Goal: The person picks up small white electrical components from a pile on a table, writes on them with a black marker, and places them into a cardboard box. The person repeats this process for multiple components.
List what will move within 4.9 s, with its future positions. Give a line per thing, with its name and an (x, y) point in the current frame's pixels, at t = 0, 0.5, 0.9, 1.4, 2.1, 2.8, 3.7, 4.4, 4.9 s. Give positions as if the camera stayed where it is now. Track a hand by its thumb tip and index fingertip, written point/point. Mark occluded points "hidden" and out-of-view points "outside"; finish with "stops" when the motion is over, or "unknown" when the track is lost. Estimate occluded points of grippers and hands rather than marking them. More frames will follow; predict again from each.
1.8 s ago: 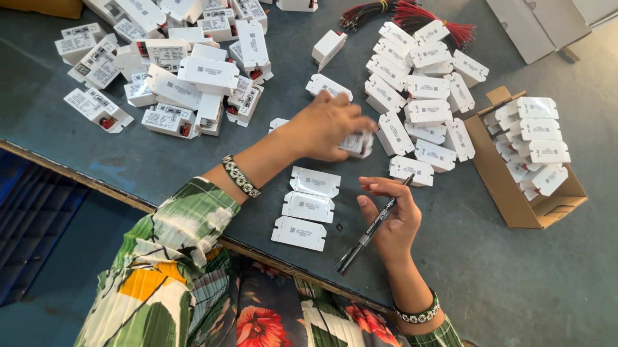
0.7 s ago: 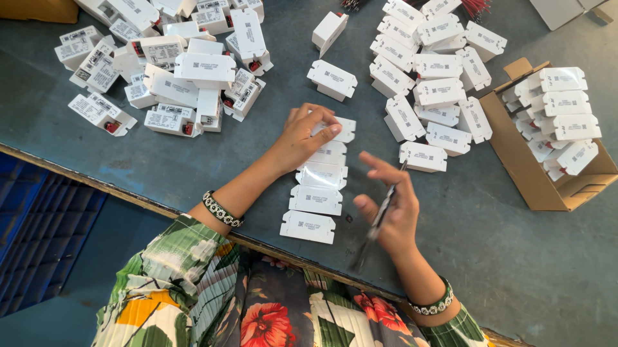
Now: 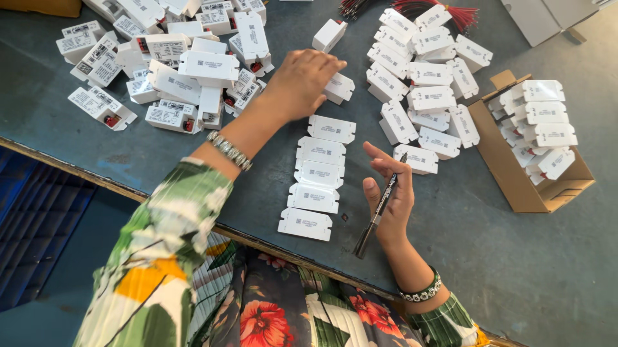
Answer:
black marker: (380, 207) (381, 204) (381, 206) (388, 204) (443, 209) (344, 159) (384, 226) (379, 213) (372, 219)
white electrical component: (305, 224) (305, 224) (305, 224) (305, 224) (305, 224) (299, 217) (251, 187) stops
white electrical component: (313, 198) (313, 198) (313, 198) (313, 198) (313, 198) (303, 187) (265, 165) stops
white electrical component: (319, 173) (319, 173) (319, 173) (319, 173) (319, 173) (311, 166) (272, 139) stops
white electrical component: (321, 151) (321, 151) (321, 151) (321, 151) (321, 151) (315, 146) (276, 119) stops
white electrical component: (331, 129) (331, 129) (331, 129) (331, 129) (331, 129) (325, 122) (295, 98) stops
white electrical component: (337, 87) (338, 101) (338, 101) (347, 100) (377, 222) (373, 214) (370, 210) (361, 194) (356, 196)
white electrical component: (329, 36) (335, 33) (336, 69) (352, 84) (391, 199) (378, 195) (376, 186) (361, 167) (357, 169)
white electrical component: (209, 67) (209, 67) (209, 67) (209, 67) (209, 67) (209, 67) (222, 64) (340, 221) (340, 221)
white electrical component: (210, 106) (210, 106) (210, 106) (210, 106) (210, 106) (210, 106) (210, 106) (210, 106) (205, 91)
left hand: (331, 95)/(350, 54) (358, 45)/(348, 8) (350, 44)/(344, 20) (350, 118)/(366, 74) (361, 240)/(400, 194) (316, 231)/(332, 210) (227, 74)/(239, 34) (315, 199)/(324, 174) (217, 105)/(194, 86)
right hand: (364, 178)/(375, 163) (370, 176)/(380, 161) (369, 177)/(379, 162) (379, 173)/(385, 160) (440, 168)/(447, 154) (323, 169)/(328, 124) (361, 230)/(373, 187) (357, 240)/(368, 161) (349, 248)/(360, 170)

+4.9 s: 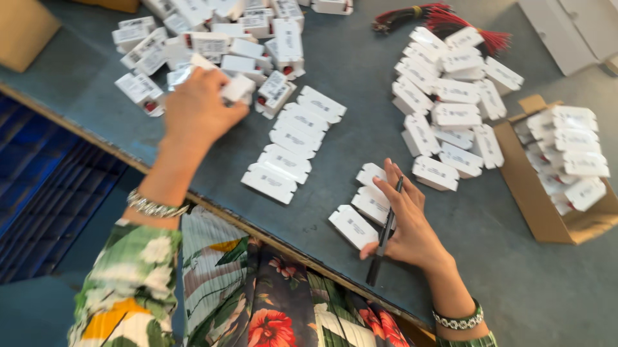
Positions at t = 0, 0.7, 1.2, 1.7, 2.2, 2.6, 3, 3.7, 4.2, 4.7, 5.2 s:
black marker: (385, 231) (430, 238) (435, 228) (411, 240) (395, 233) (377, 210) (351, 168) (373, 180) (377, 157) (425, 177) (355, 216)
white electrical component: (285, 163) (285, 163) (285, 163) (285, 163) (285, 163) (285, 163) (285, 163) (285, 163) (289, 169) (293, 174) (293, 174)
white electrical component: (295, 140) (295, 140) (295, 140) (295, 140) (295, 140) (295, 140) (295, 140) (295, 140) (302, 149) stops
white electrical component: (303, 120) (303, 120) (303, 120) (303, 120) (303, 120) (303, 120) (303, 120) (303, 120) (312, 130) (316, 134) (316, 134)
white electrical component: (371, 205) (376, 208) (376, 208) (376, 208) (375, 209) (363, 205) (337, 167) (339, 170) (342, 177) stops
white electrical component: (375, 179) (379, 184) (379, 184) (379, 184) (377, 184) (374, 181) (349, 147) (349, 147) (350, 155) stops
white electrical component: (353, 227) (353, 227) (353, 227) (353, 227) (353, 227) (350, 218) (331, 186) (332, 192) (335, 198) (335, 204) hidden
white electrical component: (238, 89) (375, 157) (375, 156) (375, 156) (375, 156) (372, 155) (351, 123) (356, 127) (355, 134) (357, 139) (357, 139)
white electrical component: (275, 94) (275, 94) (277, 86) (283, 173) (330, 240) (337, 231) (338, 207) (313, 225) stops
left hand: (246, 104)/(228, 84) (340, 152)/(349, 144) (280, 100)/(268, 68) (262, 144)/(274, 157) (326, 238)/(319, 210) (348, 264)/(365, 254) (338, 233)/(346, 224) (265, 101)/(292, 87) (313, 81)/(328, 77) (266, 156)/(261, 129) (281, 214)/(265, 196)
right hand: (358, 259)/(378, 180) (406, 225)/(428, 186) (412, 217)/(427, 179) (374, 255)/(394, 194) (365, 249)/(385, 186) (360, 188)/(383, 160) (338, 143)/(358, 125) (365, 146)/(384, 124) (361, 125)/(365, 117) (392, 156)/(369, 142) (294, 208)/(298, 204)

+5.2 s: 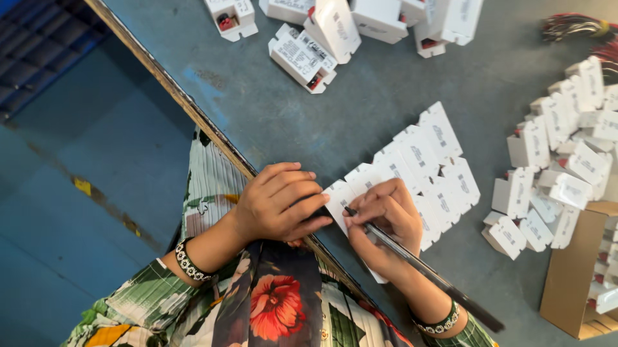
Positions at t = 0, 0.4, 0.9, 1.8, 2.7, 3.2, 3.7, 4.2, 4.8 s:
black marker: (423, 269) (396, 268) (394, 266) (398, 267) (404, 267) (402, 268) (405, 268) (437, 258) (421, 258)
left hand: (329, 216)/(324, 195) (333, 220)/(325, 202) (333, 220)/(325, 202) (334, 221)/(326, 204) (334, 221)/(326, 205) (334, 221)/(326, 205) (334, 222)/(325, 206) (350, 243)/(347, 183) (355, 237)/(350, 180)
right hand: (348, 218)/(359, 221) (343, 220)/(361, 227) (342, 220)/(361, 228) (346, 221)/(363, 228) (348, 217)/(366, 225) (348, 219)/(365, 228) (350, 217)/(367, 226) (374, 206)/(390, 214) (361, 211)/(380, 217)

